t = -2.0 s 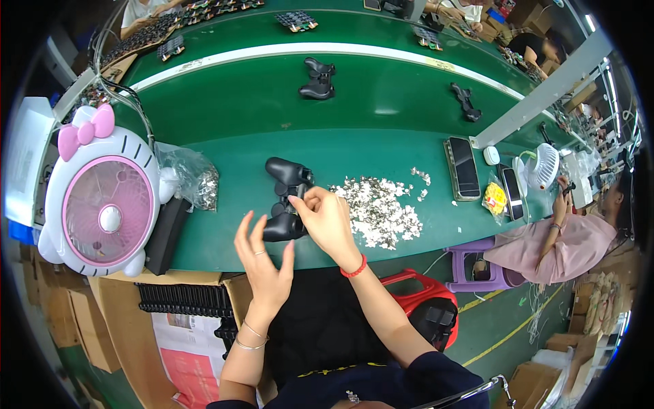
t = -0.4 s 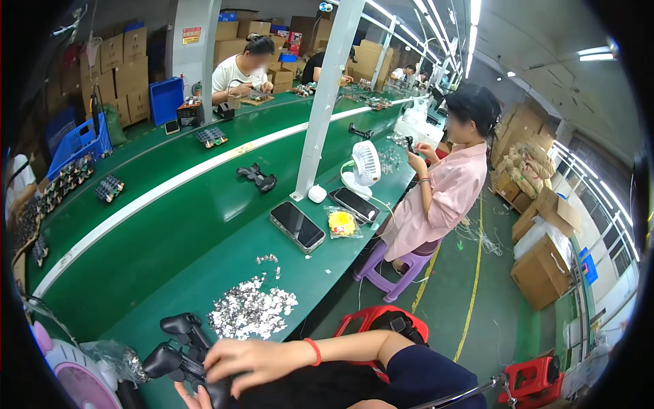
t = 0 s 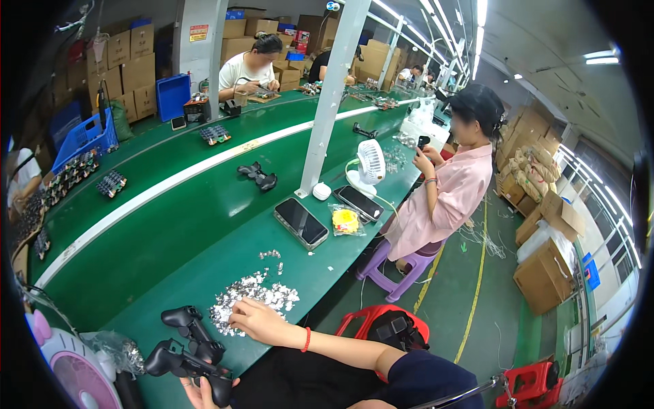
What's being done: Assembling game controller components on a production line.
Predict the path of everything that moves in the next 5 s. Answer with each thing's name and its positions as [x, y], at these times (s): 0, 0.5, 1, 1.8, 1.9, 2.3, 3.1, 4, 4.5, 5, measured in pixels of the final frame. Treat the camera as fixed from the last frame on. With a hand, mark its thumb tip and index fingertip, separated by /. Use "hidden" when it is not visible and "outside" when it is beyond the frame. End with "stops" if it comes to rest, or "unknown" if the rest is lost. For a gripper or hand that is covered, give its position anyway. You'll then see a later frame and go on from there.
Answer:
black controller shell: [188, 367] [185, 366] [185, 364] [200, 361] [200, 361] [202, 363] [218, 373] [228, 380] [197, 341] [182, 340]
left hand: [204, 381]/[192, 366] [197, 382]/[185, 366] [202, 373]/[181, 357] [221, 370]/[206, 358] [221, 369]/[207, 358] [223, 370]/[210, 363] [226, 371]/[220, 362] [230, 373]/[222, 364] [222, 379]/[196, 363] [211, 372]/[184, 361]
right hand: [235, 328]/[235, 323] [238, 322]/[241, 318] [241, 315]/[239, 312] [241, 370]/[231, 364] [243, 371]/[232, 365] [241, 370]/[229, 364] [245, 369]/[233, 363] [240, 365]/[229, 356] [222, 335]/[227, 324] [199, 327]/[214, 332]

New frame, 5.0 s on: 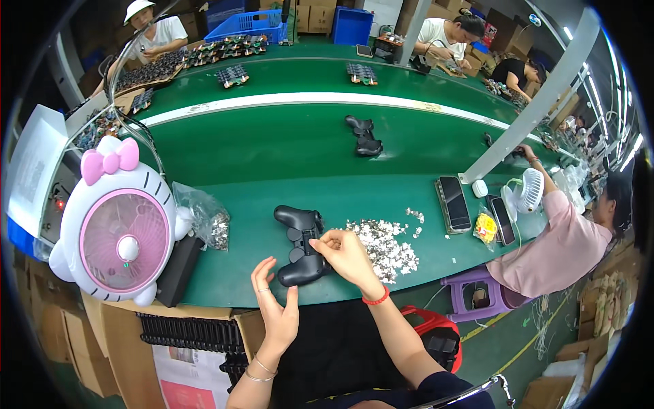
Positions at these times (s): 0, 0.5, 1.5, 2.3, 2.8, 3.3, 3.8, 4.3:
black controller shell: [364, 136] [354, 135] [289, 284] [302, 283] [314, 286] [317, 290] [330, 320] [326, 317]
left hand: [292, 285]/[275, 261] [306, 284]/[289, 260] [304, 294]/[296, 266] [312, 299]/[309, 273] [315, 304]/[312, 284] [318, 302]/[313, 283] [330, 313]/[327, 290] [341, 319]/[324, 281]
right hand: [312, 239]/[321, 251] [362, 164]/[360, 142] [368, 262]/[367, 257] [346, 282]/[344, 277] [338, 303]/[328, 293] [340, 302]/[330, 292] [337, 309]/[341, 298] [339, 301]/[339, 290]

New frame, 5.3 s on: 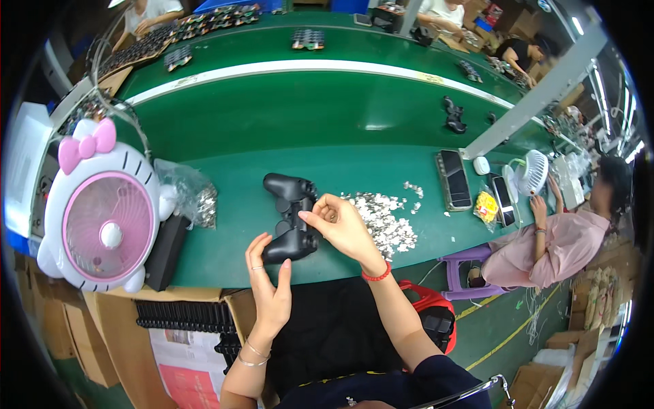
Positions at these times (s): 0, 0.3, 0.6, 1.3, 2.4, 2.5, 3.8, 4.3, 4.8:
black controller shell: [454, 115] [454, 115] [445, 113] [433, 113] [327, 267] [325, 267] [306, 260] [312, 264] [319, 280]
left hand: [287, 262]/[269, 236] [276, 264]/[261, 238] [265, 266]/[248, 244] [268, 267]/[254, 257] [315, 287]/[306, 251] [314, 286]/[305, 250] [315, 288]/[310, 258] [315, 286]/[313, 266] [315, 289]/[314, 269]
right hand: [302, 213]/[314, 220] [394, 137]/[403, 128] [442, 137]/[441, 117] [408, 130]/[406, 111] [362, 214]/[363, 210] [362, 214]/[363, 211] [339, 280]/[331, 275] [333, 284]/[326, 277] [338, 286]/[330, 280]

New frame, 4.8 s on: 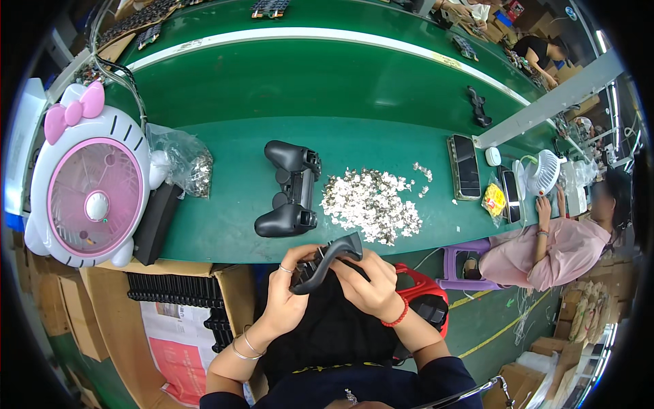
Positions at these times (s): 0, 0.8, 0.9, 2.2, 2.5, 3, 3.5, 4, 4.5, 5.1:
black controller shell: [325, 264] [330, 288] [323, 288] [296, 188] hidden hidden hidden hidden hidden hidden
stack of black controller shells: hidden hidden hidden [295, 196] [294, 207] [295, 213] [284, 245] [161, 328] [211, 315] [208, 314]
left hand: [317, 269]/[317, 247] [316, 278]/[329, 254] [323, 282]/[320, 249] [308, 194]/[284, 165] [304, 225]/[270, 168] [328, 295]/[267, 232] [309, 299]/[269, 235] [193, 354]/[150, 329] [221, 327]/[186, 321] [221, 320]/[186, 317]
right hand: [341, 268]/[333, 261] [342, 273]/[347, 256] [338, 273]/[344, 255] [310, 205]/[332, 171] [301, 248]/[334, 177] [303, 278]/[364, 216] [309, 332]/[322, 290] [328, 329]/[317, 325] [310, 320]/[299, 320] [302, 303]/[292, 302]

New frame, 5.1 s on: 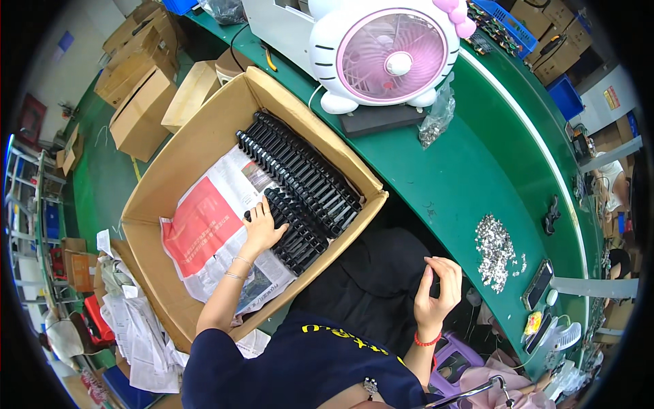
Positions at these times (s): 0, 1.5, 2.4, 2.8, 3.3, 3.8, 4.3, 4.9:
black controller shell: [552, 215] [552, 215] [552, 215] [552, 215] [525, 180] [527, 186] [553, 221] [446, 235]
left hand: [287, 227]/[261, 196] [256, 206]/[256, 200] [374, 160]/[388, 156] [510, 183]/[512, 173] [515, 171]/[508, 168] [517, 182]/[516, 167] [522, 197]/[530, 190] [421, 248]/[427, 236]
right hand: [430, 268]/[430, 261] [478, 276]/[479, 271] [468, 244]/[475, 245] [462, 240]/[468, 240] [462, 242]/[470, 240] [453, 238]/[465, 226] [460, 245]/[469, 240] [443, 272]/[454, 264]

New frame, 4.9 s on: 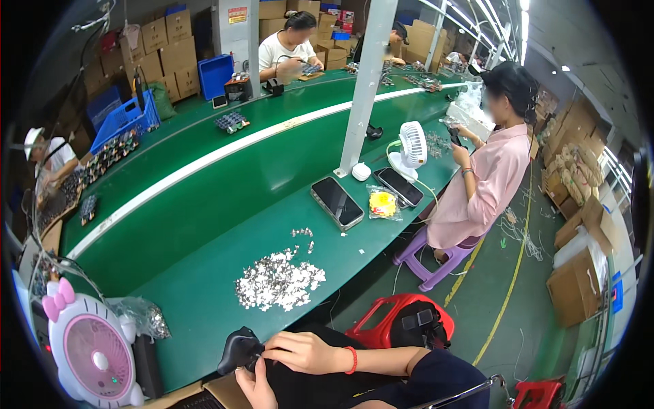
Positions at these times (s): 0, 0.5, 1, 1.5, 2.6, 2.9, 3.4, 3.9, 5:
black controller shell: [241, 351] [258, 353] [260, 349] [271, 366] [220, 321] [221, 321] [223, 316] stops
black controller shell: [373, 132] [373, 132] [373, 132] [373, 132] [373, 132] [373, 132] [373, 132] [336, 140] [295, 158]
left hand: [262, 357]/[254, 346] [276, 360]/[266, 347] [277, 357]/[267, 345] [274, 361]/[261, 347] [245, 360]/[220, 350] [245, 353]/[225, 338] [239, 350]/[224, 335] [242, 350]/[225, 338] [237, 354]/[225, 344]
right hand: [278, 358]/[268, 353] [289, 356]/[278, 353] [289, 351]/[278, 347] [285, 357]/[280, 352] [228, 314]/[242, 315] [231, 317]/[243, 312] [276, 233]/[281, 221] [327, 165]/[334, 161] [306, 149]/[306, 145]

